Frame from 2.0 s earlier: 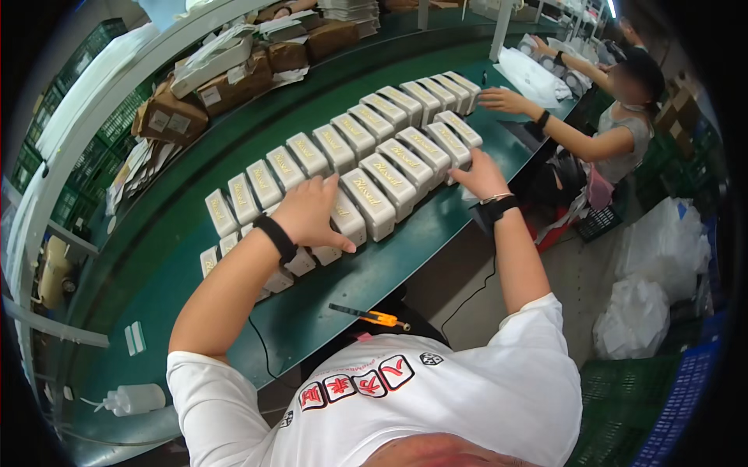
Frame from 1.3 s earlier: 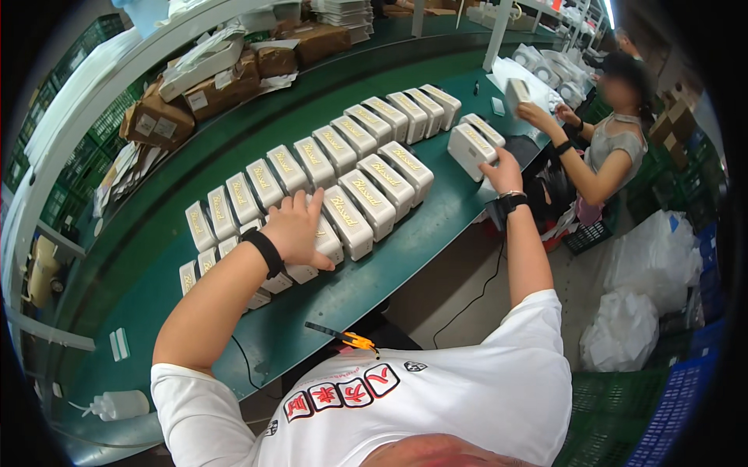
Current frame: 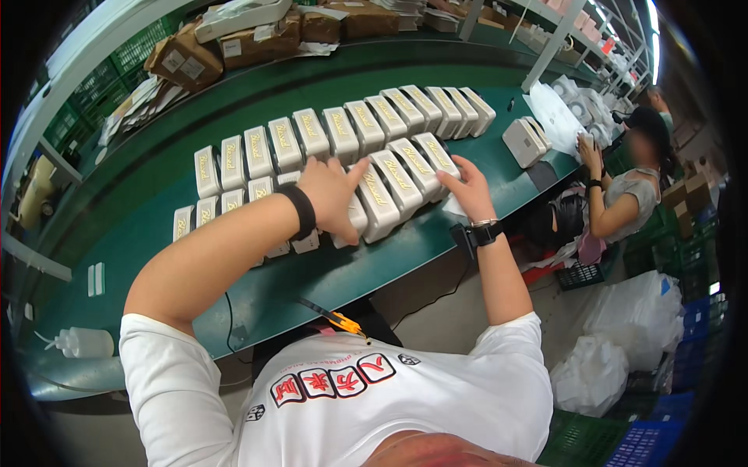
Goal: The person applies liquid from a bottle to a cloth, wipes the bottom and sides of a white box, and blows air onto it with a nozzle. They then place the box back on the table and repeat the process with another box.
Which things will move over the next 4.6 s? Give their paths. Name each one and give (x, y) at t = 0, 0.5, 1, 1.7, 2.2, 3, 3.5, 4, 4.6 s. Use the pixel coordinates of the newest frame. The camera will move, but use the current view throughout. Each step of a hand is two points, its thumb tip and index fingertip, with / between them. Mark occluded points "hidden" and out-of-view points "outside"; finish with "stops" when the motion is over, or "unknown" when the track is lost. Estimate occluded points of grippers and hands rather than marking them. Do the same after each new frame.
bunch of four white boxes: (404, 181) (473, 172) (479, 167) (496, 153) (508, 147) stops
bunch of five white boxes: (257, 214) (257, 214) (257, 214) (257, 214) (257, 214) (252, 229) (357, 224) (437, 173) (427, 184)
white cloth: (453, 207) (498, 191) (505, 214) (494, 213) (499, 224) (352, 259) (431, 256) (475, 202) (488, 232)
left hand: (348, 241)/(359, 162) (433, 212)/(442, 144) (459, 171)/(426, 161) (487, 172)/(483, 166) (505, 214)/(507, 206) (201, 261)/(196, 248) (294, 277)/(290, 244) (391, 228)/(389, 198) (216, 201)/(201, 178)
right hand: (439, 176)/(448, 158) (498, 166)/(503, 159) (504, 186)/(525, 179) (508, 182)/(511, 181) (512, 193)/(518, 188) (321, 248)/(321, 199) (406, 243)/(423, 191) (476, 186)/(501, 172) (492, 206)/(503, 192)

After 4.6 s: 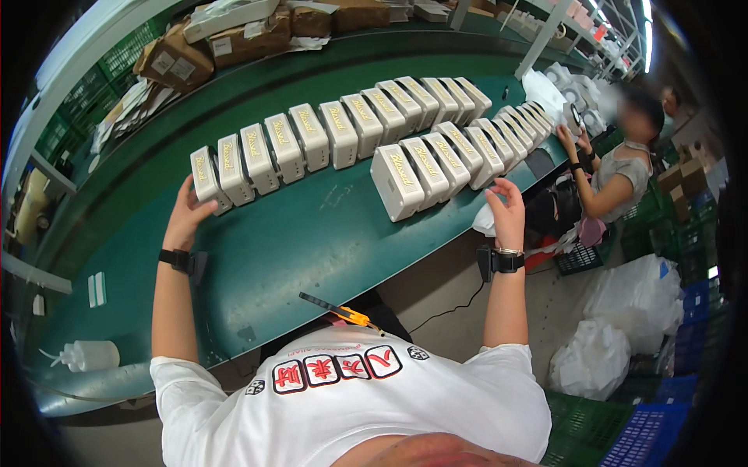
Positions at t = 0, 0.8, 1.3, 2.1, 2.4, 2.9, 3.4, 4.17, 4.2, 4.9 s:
long row of white boxes: (339, 132) (342, 128) (349, 123) (357, 113) (357, 108) (344, 114) stops
white cloth: (485, 219) (430, 155) (405, 156) (389, 148) (361, 251) (371, 279) (279, 345) (320, 336) (323, 338) (148, 246)
orange air blow gun: (352, 316) (352, 316) (352, 316) (352, 316) (352, 316) (352, 316) (249, 315) (284, 301) stops
left hand: (211, 197)/(194, 175) (243, 203)/(212, 174) (252, 193)/(222, 166) (285, 148)/(262, 122) (275, 143)/(268, 115) (171, 239)/(182, 221) (136, 254)/(145, 236) (143, 256)/(158, 241) stops
right hand: (489, 194)/(499, 180) (395, 135)/(401, 95) (370, 141)/(381, 113) (371, 122)/(396, 102) (362, 218)/(366, 199) (389, 256)/(400, 238) (270, 337)/(266, 303) (326, 309)/(341, 300) (326, 315)/(342, 305) (138, 236)/(136, 222)

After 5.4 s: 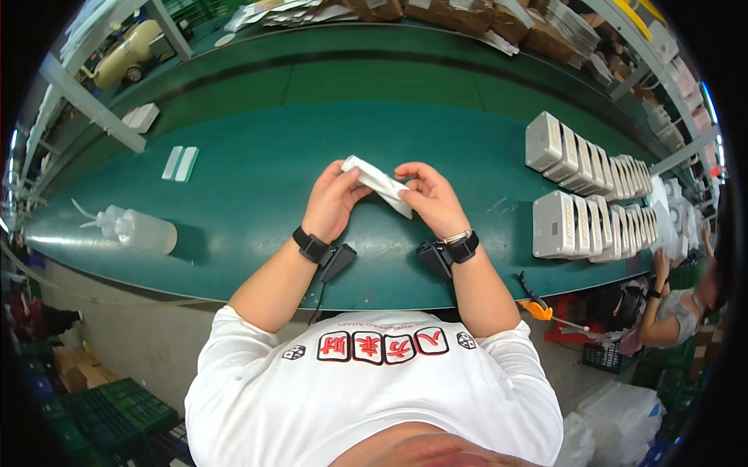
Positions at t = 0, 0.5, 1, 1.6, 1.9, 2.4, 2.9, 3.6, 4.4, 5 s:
white cloth: (378, 183) (385, 187) (386, 209) (386, 203) (399, 201) (377, 227) (397, 212) (375, 213) (408, 195) (422, 198)
left hand: (354, 170)/(360, 164) (344, 168)/(353, 166) (370, 192)/(374, 178) (361, 188)/(360, 170) (354, 197)/(355, 183) (366, 196)/(368, 194) (369, 196)/(363, 174) (361, 212)/(365, 201) (348, 189)/(357, 185) (355, 192)/(363, 186)
right hand: (402, 193)/(398, 175) (421, 180)/(423, 166) (416, 193)/(416, 176) (419, 195)/(419, 182) (430, 190)/(434, 171) (391, 243)/(383, 227) (400, 222)/(398, 216) (389, 217)/(381, 206) (418, 179)/(411, 175) (433, 183)/(428, 177)

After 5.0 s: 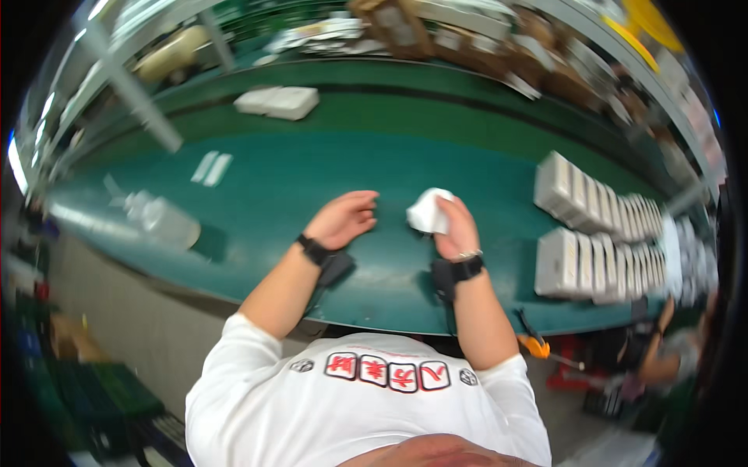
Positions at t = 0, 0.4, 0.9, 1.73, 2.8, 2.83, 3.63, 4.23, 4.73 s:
white cloth: (429, 211) (430, 213) (424, 215) (423, 214) (419, 212) (420, 211) (378, 248) stops
orange air blow gun: (535, 346) (535, 346) (535, 346) (535, 346) (535, 346) (535, 346) (535, 346) (542, 339) (576, 304)
white box with black disc: (293, 103) (293, 103) (316, 102) (223, 163) (230, 157) stops
white box with black disc: (255, 102) (255, 102) (255, 102) (255, 102) (348, 98) (350, 97) (324, 228) (267, 310) (221, 329)
left hand: (366, 198)/(374, 194) (348, 127)/(352, 131) (325, 102)/(329, 109) (221, 179)/(231, 171) (318, 89)/(322, 97) (319, 90)/(324, 97) (276, 199)/(300, 189) (231, 276)/(257, 268) (191, 301)/(215, 292)
right hand: (441, 198)/(437, 192) (439, 197)/(436, 193) (430, 199)/(429, 197) (430, 196)/(428, 193) (416, 201)/(416, 197) (417, 200)/(416, 196) (434, 325)/(431, 306) (521, 332)/(515, 329) (548, 327)/(534, 297)

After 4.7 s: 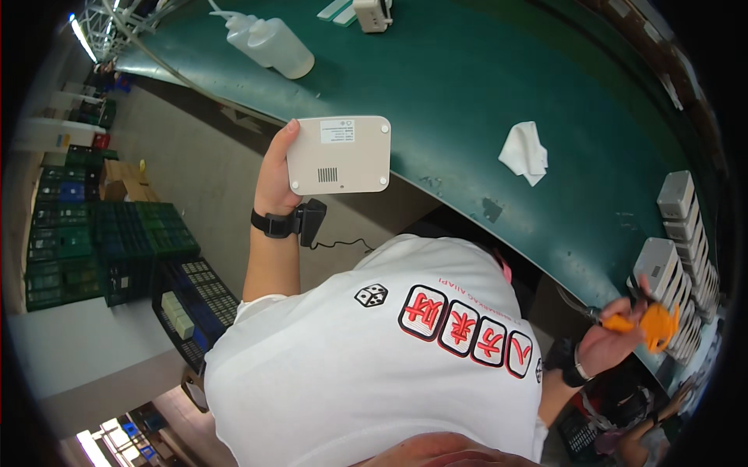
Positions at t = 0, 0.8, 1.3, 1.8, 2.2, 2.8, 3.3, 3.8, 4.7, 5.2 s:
orange air blow gun: (654, 325) (424, 212) (426, 206) (430, 229) (454, 214) (597, 234) (627, 317) (624, 313) (617, 308) (622, 306)
white box with black disc: (339, 154) (290, 189) (275, 194) (268, 187) (296, 225) (386, 112) (648, 164) (659, 171) (669, 181) (669, 181)
left hand: (293, 124)/(325, 123) (269, 175)/(271, 163) (285, 194)/(310, 191) (243, 194)/(245, 181) (276, 219)/(277, 186) (351, 120)/(388, 109) (624, 140)/(632, 155) (641, 162)/(648, 178) (663, 176)/(667, 212) outside
right hand: (637, 327)/(636, 290) (434, 237)/(463, 232) (434, 227)/(457, 225) (442, 246)/(458, 239) (457, 234)/(463, 231) (586, 245)/(563, 246) (620, 314)/(604, 300) (610, 304)/(598, 294) (607, 298)/(594, 290) (618, 306)/(603, 294)

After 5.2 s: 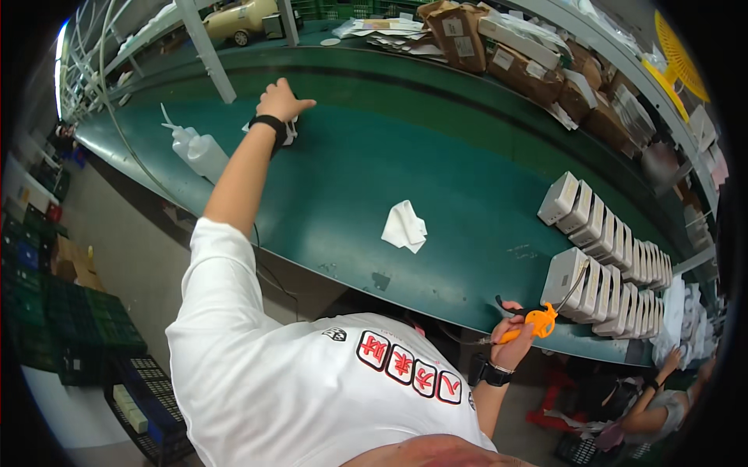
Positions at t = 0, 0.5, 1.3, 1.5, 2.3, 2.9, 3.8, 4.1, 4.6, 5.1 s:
orange air blow gun: (539, 321) (466, 288) (335, 309) (340, 306) (342, 311) (549, 361) (521, 356) stops
white box with black disc: (284, 117) (294, 172) (247, 317) (246, 317) (219, 299) (338, 260) (400, 264) (452, 216) (504, 201) (539, 188)
left hand: (311, 103)/(288, 88) (282, 163)/(287, 157) (237, 328)/(242, 299) (233, 328)/(237, 304) (196, 307)/(210, 295) (320, 272)/(317, 225) (377, 278)/(384, 288) (432, 239)/(436, 200) (451, 201)/(464, 195) (436, 203)/(454, 206)
right hand: (534, 322)/(516, 319) (468, 301)/(464, 305) (341, 326)/(368, 312) (342, 321)/(371, 311) (349, 328)/(370, 319) (539, 346)/(539, 342) (462, 329)/(467, 315) (459, 287)/(485, 246) (521, 231)/(500, 225) (542, 206)/(530, 193)

